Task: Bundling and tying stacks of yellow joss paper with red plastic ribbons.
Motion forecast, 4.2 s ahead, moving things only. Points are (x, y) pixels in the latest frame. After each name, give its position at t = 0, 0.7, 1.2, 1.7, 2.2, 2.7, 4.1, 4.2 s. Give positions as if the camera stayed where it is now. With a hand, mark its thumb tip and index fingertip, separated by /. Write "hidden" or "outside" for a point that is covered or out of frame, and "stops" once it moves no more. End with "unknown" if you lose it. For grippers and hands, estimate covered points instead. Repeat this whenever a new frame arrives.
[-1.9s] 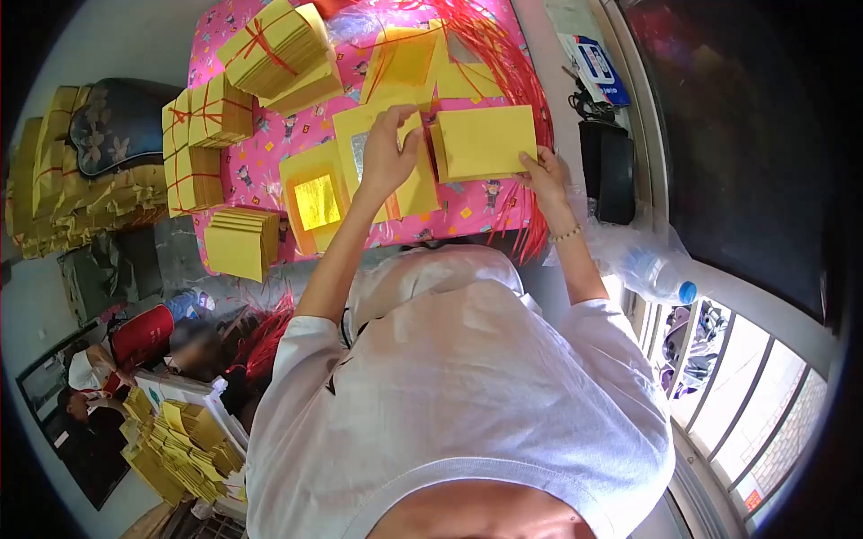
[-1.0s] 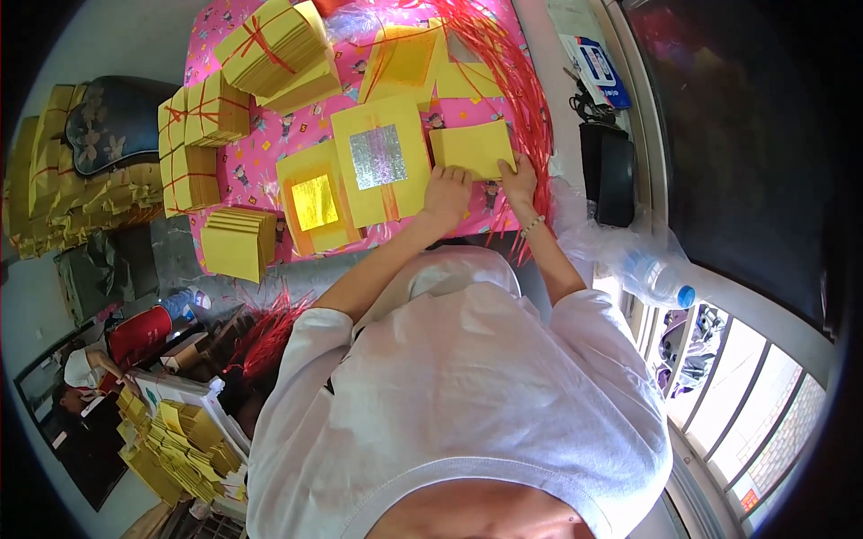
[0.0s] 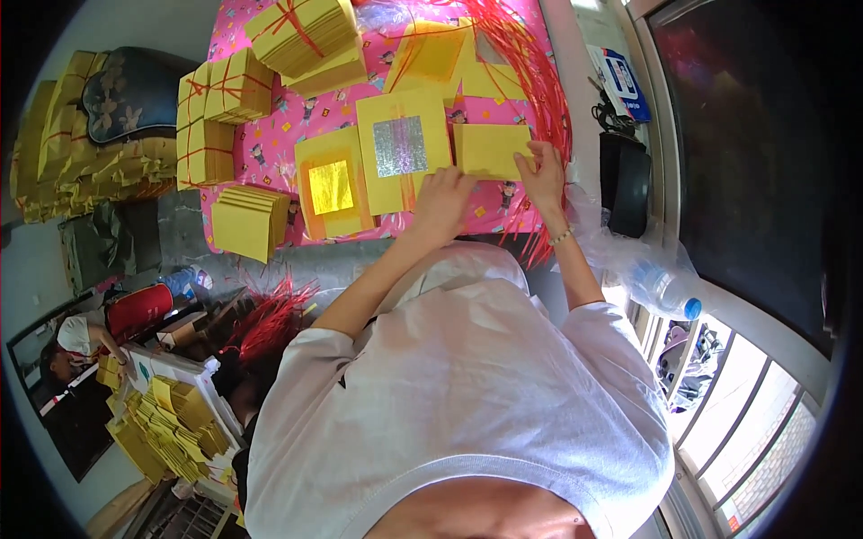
yellow joss paper sheet with silver foil: (402, 148) (402, 148) (397, 152) (396, 154) (395, 146) (408, 134) (420, 143) (420, 143)
left hand: (468, 206)/(473, 182) (404, 211)/(404, 191) (406, 208)/(401, 197) (407, 209)/(401, 199) (395, 179)/(396, 166) (405, 160)/(404, 140) (412, 124)/(418, 117) (413, 125)/(420, 117)
right hand: (517, 156)/(531, 145) (448, 205)/(446, 188) (444, 191)/(452, 187) (443, 188)/(452, 186) (436, 161)/(442, 142) (426, 164)/(428, 115) (437, 134)/(431, 118) (437, 132)/(431, 118)

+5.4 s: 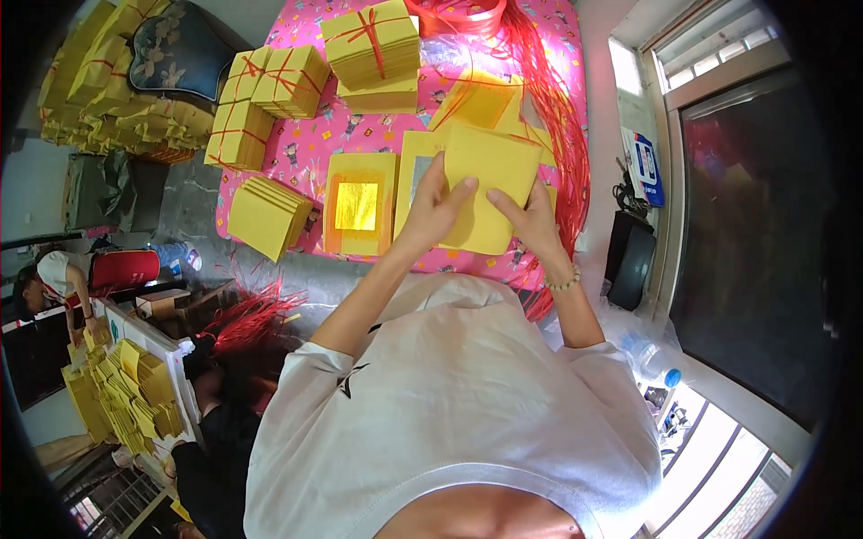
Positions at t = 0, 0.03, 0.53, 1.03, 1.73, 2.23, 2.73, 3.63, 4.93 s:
yellow joss paper sheet with silver foil: (485, 187) (486, 188) (487, 192) (487, 209) (487, 217) (490, 208) (489, 198) (523, 229) (524, 209)
left hand: (477, 180)/(474, 154) (477, 181)/(474, 155) (471, 181)/(467, 156) (470, 190)/(469, 159) (468, 188)/(469, 164) (471, 178)/(476, 163) (469, 170)/(468, 153) (513, 212)/(512, 187) (494, 193)/(504, 178)
right hand: (489, 192)/(497, 166) (490, 194)/(497, 168) (504, 178)/(498, 166) (521, 171)/(510, 170) (499, 210)/(490, 214) (502, 213)/(493, 218) (497, 229)/(490, 228) (546, 224)/(550, 211) (540, 219)/(546, 216)

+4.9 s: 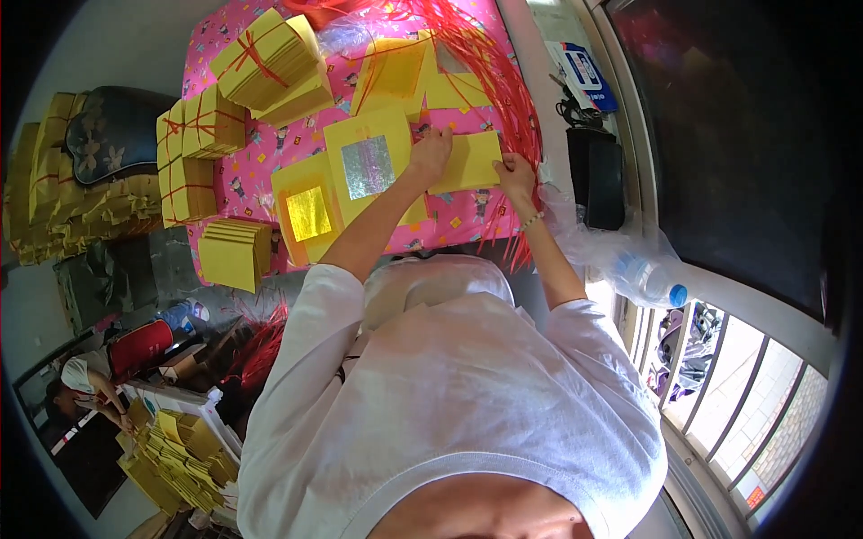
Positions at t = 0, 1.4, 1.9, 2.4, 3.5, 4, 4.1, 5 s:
yellow joss paper sheet with silver foil: (467, 160) (444, 170) stops
yellow joss paper sheet with silver foil: (369, 166) (369, 166) (373, 171) (373, 171) (374, 154) (388, 161) (389, 163) (395, 150)
left hand: (437, 153)/(443, 135) (376, 232)/(373, 213) (376, 231)/(371, 214) (378, 230)/(370, 211) (352, 189)/(349, 168) (371, 178)/(351, 158) (367, 173)/(341, 152) (372, 142)/(377, 131)
right hand: (496, 163)/(501, 158) (419, 217)/(419, 204) (412, 204)/(421, 199) (413, 202)/(421, 199) (399, 170)/(410, 120) (391, 181)/(385, 151) (391, 179)/(386, 155) unknown

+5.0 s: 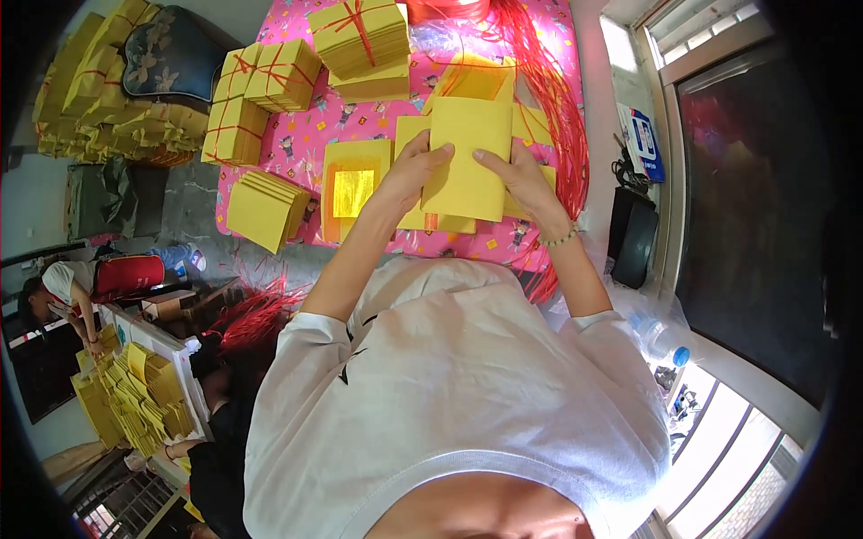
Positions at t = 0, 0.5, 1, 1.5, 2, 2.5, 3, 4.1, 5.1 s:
yellow joss paper sheet with silver foil: (468, 158) (472, 160) (481, 165) (477, 172) (472, 183) (469, 180) (466, 172) (473, 153) (512, 194)
left hand: (451, 143)/(456, 134) (458, 148)/(462, 132) (465, 156)/(460, 129) (459, 159)/(459, 137) (458, 164)/(459, 140) (456, 164)/(459, 143) (453, 156)/(458, 140) (456, 140)/(456, 126) (505, 172)/(508, 154)

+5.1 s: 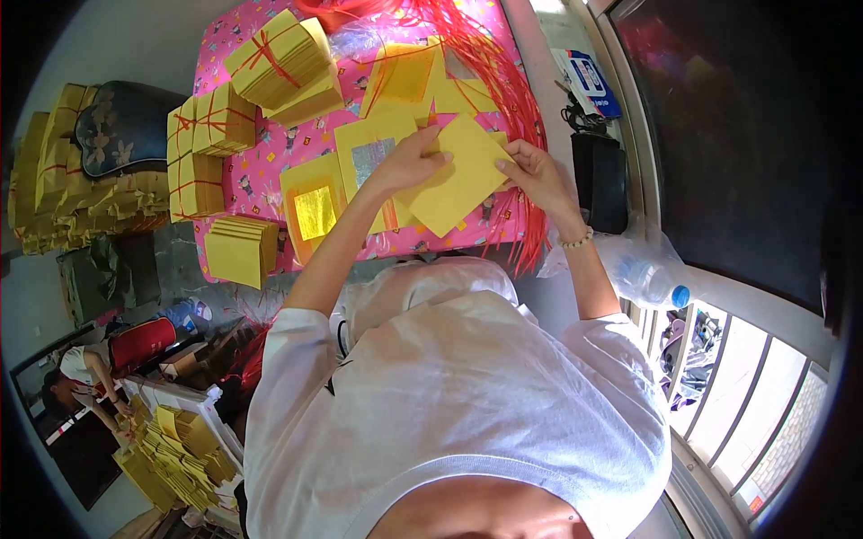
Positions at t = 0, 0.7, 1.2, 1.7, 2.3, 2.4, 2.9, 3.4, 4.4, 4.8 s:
yellow joss paper sheet with silver foil: (456, 174) (479, 153) (475, 156) (473, 156) (456, 154) (423, 163) stops
left hand: (448, 153)/(447, 134) (453, 154)/(445, 131) (447, 158)/(446, 137) (447, 162)/(448, 143) (433, 171)/(436, 153) (410, 197)/(406, 179) (386, 234)/(385, 215) (387, 231)/(382, 214) (374, 189)/(373, 164) (386, 179)/(367, 156)
right hand: (499, 160)/(494, 157) (503, 170)/(505, 171) (501, 175)/(502, 174) (499, 180)/(506, 173) (504, 165)/(511, 149) (481, 172)/(484, 155) (426, 221)/(425, 207) (423, 208)/(427, 205) (399, 184)/(399, 138) (400, 187)/(395, 154)

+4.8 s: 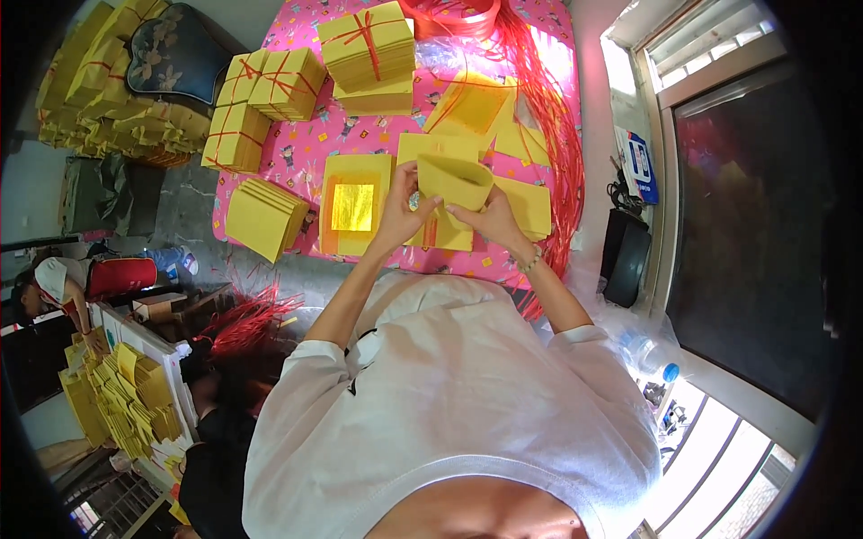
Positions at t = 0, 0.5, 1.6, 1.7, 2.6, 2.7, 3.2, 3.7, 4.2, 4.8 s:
yellow joss paper sheet with silver foil: (453, 183) (458, 189) (477, 188) (479, 188) (478, 182) (475, 178) (467, 176) (471, 193) (488, 199) (506, 200)
left hand: (441, 197)/(429, 170) (451, 180)/(449, 161) (465, 176)/(466, 153) (466, 177)/(467, 154) (464, 163)/(468, 151) (462, 158)/(467, 149) (453, 157)/(453, 149) (456, 176)/(455, 159) (476, 179)/(479, 169) (497, 180)/(500, 172)
right hand: (451, 209)/(455, 177) (463, 187)/(465, 168) (480, 188)/(488, 162) (481, 189)/(490, 162) (494, 160)/(487, 152) (489, 154)/(482, 147) (482, 153)/(476, 147) (505, 157)/(496, 160) (512, 188)/(503, 190) (519, 215)/(511, 217)

